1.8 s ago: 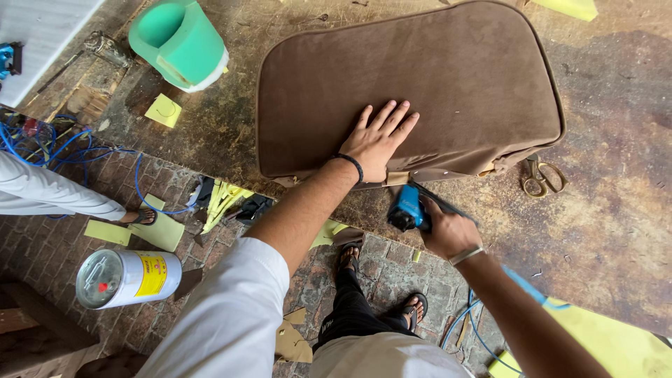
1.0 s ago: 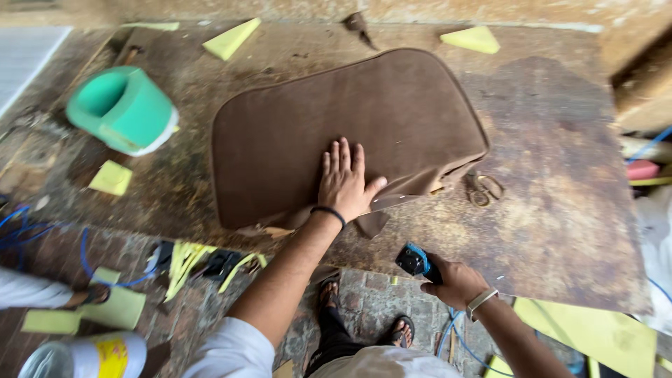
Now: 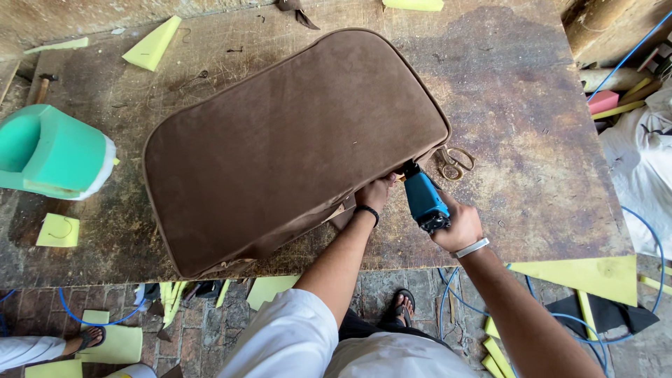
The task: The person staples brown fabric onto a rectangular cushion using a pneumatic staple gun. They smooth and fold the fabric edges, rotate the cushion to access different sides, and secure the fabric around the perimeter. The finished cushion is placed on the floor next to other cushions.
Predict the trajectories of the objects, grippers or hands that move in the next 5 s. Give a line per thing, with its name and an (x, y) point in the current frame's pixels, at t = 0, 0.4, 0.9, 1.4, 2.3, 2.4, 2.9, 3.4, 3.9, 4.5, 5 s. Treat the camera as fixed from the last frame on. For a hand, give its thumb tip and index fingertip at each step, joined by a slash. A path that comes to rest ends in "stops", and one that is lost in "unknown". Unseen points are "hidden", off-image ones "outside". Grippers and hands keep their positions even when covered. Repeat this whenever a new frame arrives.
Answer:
blue pneumatic staple gun: (425, 201) (408, 215) (397, 203) (402, 201) (382, 223) (381, 223) (331, 262) (311, 253) (311, 253) (286, 263) (299, 273)
left hand: (394, 172)/(391, 181) (389, 167)/(393, 172) (388, 182)/(393, 185) (331, 220)/(337, 215) (309, 175)/(286, 142) (309, 175)/(287, 143) (277, 242)/(264, 190) (271, 234)/(267, 186) (237, 200)/(244, 188) (230, 203)/(241, 195) (215, 199)/(228, 189)
right hand: (439, 226)/(437, 188) (419, 232)/(416, 193) (410, 215)/(414, 195) (393, 222)/(410, 214) (370, 219)/(371, 225) (367, 222)/(368, 227) (337, 296)/(340, 248) (324, 278)/(325, 242) (308, 282)/(324, 262) (279, 273)/(270, 269) (286, 288)/(289, 287)

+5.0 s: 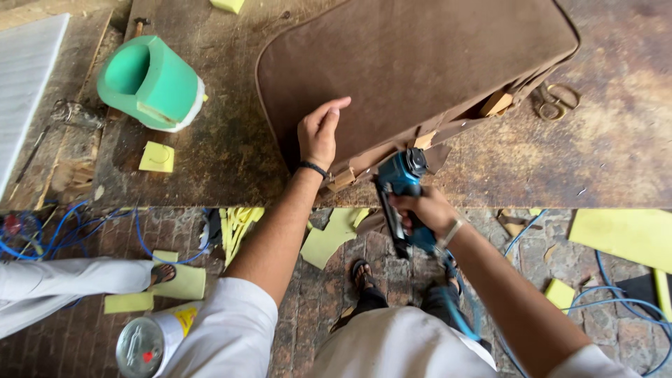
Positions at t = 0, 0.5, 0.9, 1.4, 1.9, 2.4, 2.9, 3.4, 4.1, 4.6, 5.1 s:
brown upholstered cushion: (412, 73) (412, 73) (412, 73) (412, 73) (412, 73) (412, 73) (412, 73) (412, 73) (403, 60) (453, 94) (418, 75)
blue pneumatic staple gun: (405, 189) (472, 120) (439, 132) (344, 174) (366, 172) (609, 75) (595, 62) (596, 96) (590, 116) stops
left hand: (336, 107)/(345, 101) (331, 104)/(344, 100) (297, 94)/(318, 79) (293, 96)/(314, 79) (300, 96)/(318, 81) (490, 102)/(482, 43) (488, 72)/(499, 39) (466, 54)/(479, 31) (486, 64)/(459, 36) (518, 135)/(503, 103) (372, 132)/(342, 123)
right hand: (392, 203)/(394, 204) (458, 145)/(478, 161) (425, 157)/(437, 164) (341, 198)/(349, 199) (359, 194)/(373, 198) (580, 95)/(590, 102) (571, 89)/(584, 96) (577, 116)/(592, 125) (570, 109)/(566, 105) outside (515, 58)/(502, 44)

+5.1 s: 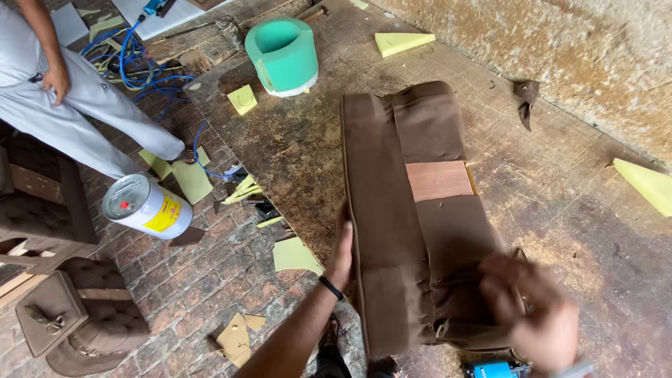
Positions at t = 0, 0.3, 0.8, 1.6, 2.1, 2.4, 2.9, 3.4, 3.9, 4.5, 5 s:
brown upholstered cushion: (420, 218) (412, 220) (412, 231) (411, 229) (414, 231) (416, 231) (419, 226) (414, 224) (421, 236) (417, 223) (416, 230)
blue pneumatic staple gun: (494, 371) (494, 371) (494, 371) (494, 371) (494, 371) (494, 371) (494, 371) outside (528, 191) (434, 112) (406, 136)
brass-handled scissors: (527, 341) (527, 341) (527, 341) (527, 341) (527, 341) (527, 341) (533, 303) (526, 325) stops
left hand: (345, 224)/(344, 196) (361, 223)/(362, 207) (352, 233)/(353, 216) (357, 228)/(342, 240) (413, 158)/(404, 115) (429, 154)/(427, 117) (443, 180)/(448, 143) (437, 194)/(429, 149) (426, 175)/(425, 142) (406, 188)/(405, 152) (367, 184)/(360, 162)
right hand: (480, 282)/(483, 262) (465, 260)/(482, 221) (405, 258)/(430, 229) (409, 223)/(439, 199) (395, 229)/(423, 201) (397, 224)/(416, 201) (523, 319)/(520, 320) outside (509, 212)/(524, 220) (433, 138)/(441, 145) (409, 163)/(421, 173)

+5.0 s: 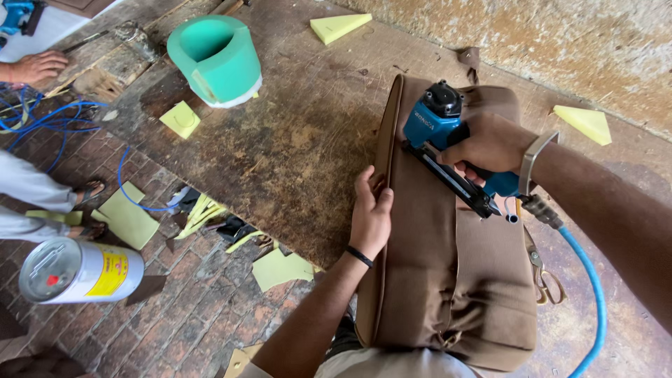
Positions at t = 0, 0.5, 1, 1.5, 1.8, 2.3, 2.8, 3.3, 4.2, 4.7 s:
blue pneumatic staple gun: (443, 136) (446, 238) (504, 251) (499, 154) (486, 148) (494, 214) (470, 173) (475, 155) (533, 315) (534, 335)
left hand: (386, 190)/(367, 168) (355, 187)/(350, 163) (376, 186)/(374, 158) (388, 182)/(383, 159) (390, 181)/(389, 161) (390, 182)/(391, 162) (382, 173)/(382, 151) (385, 173)/(387, 154) (511, 239)/(505, 189) (505, 256)/(491, 208)
right hand: (442, 162)/(457, 169) (447, 263)/(473, 262) (504, 276)/(534, 279) (487, 169)/(501, 179) (480, 172)/(493, 178) (489, 241)/(517, 248) (466, 198)/(473, 198) (468, 182)/(483, 191) (526, 339)/(533, 306) (536, 319)/(541, 295)

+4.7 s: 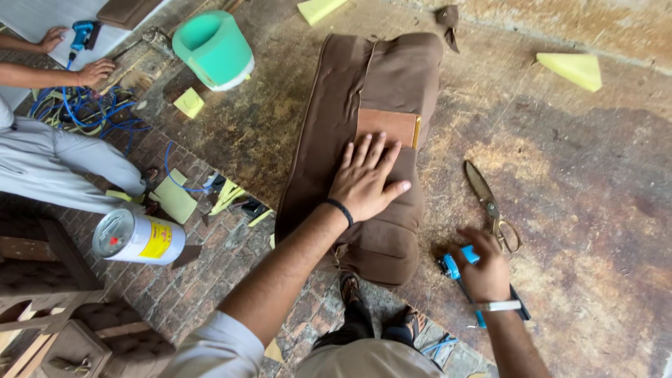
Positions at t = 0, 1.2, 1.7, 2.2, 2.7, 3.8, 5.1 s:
brown upholstered cushion: (359, 158) (326, 152) (271, 139) (260, 158) (279, 145) (338, 139) (338, 134)
left hand: (404, 184)/(393, 142) (314, 161)/(315, 123) (218, 161)/(226, 139) (205, 196)/(202, 185) (216, 163)/(218, 149) (307, 149)/(308, 142) (321, 175)/(317, 155)
right hand: (449, 249)/(460, 230) (327, 177)/(379, 133) (274, 186)/(281, 147) (279, 190)/(282, 165) (255, 245)/(279, 185) (371, 207)/(367, 213) (355, 195)/(377, 184)

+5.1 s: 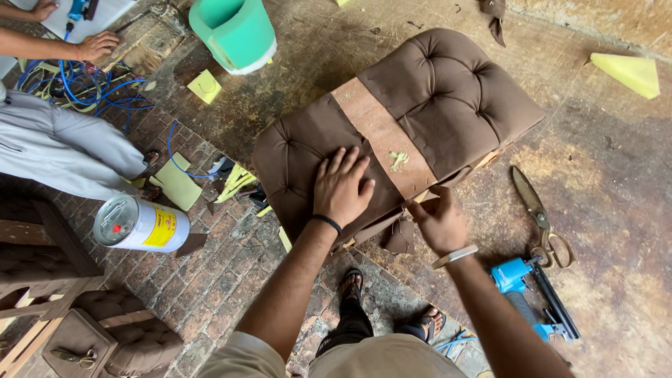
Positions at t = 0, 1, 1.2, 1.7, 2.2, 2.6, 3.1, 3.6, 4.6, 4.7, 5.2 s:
brown upholstered cushion: (394, 136) (382, 139) (396, 120) (396, 120) (388, 125) (391, 124) (405, 185) (364, 226) outside outside outside
left hand: (371, 180)/(367, 158) (282, 109)/(302, 115) (287, 50)/(311, 61) (374, 102)/(380, 74) (292, 59)/(288, 65) (300, 58)/(300, 68) (268, 160)/(287, 162) (216, 297)/(247, 285) outside outside outside
right hand: (410, 205)/(433, 193) (370, 180)/(388, 152) (349, 185)/(372, 160) (387, 171)/(392, 157) (458, 151)/(528, 147) (484, 148)/(520, 169) (542, 162)/(520, 165) (441, 143)/(437, 148) outside outside outside

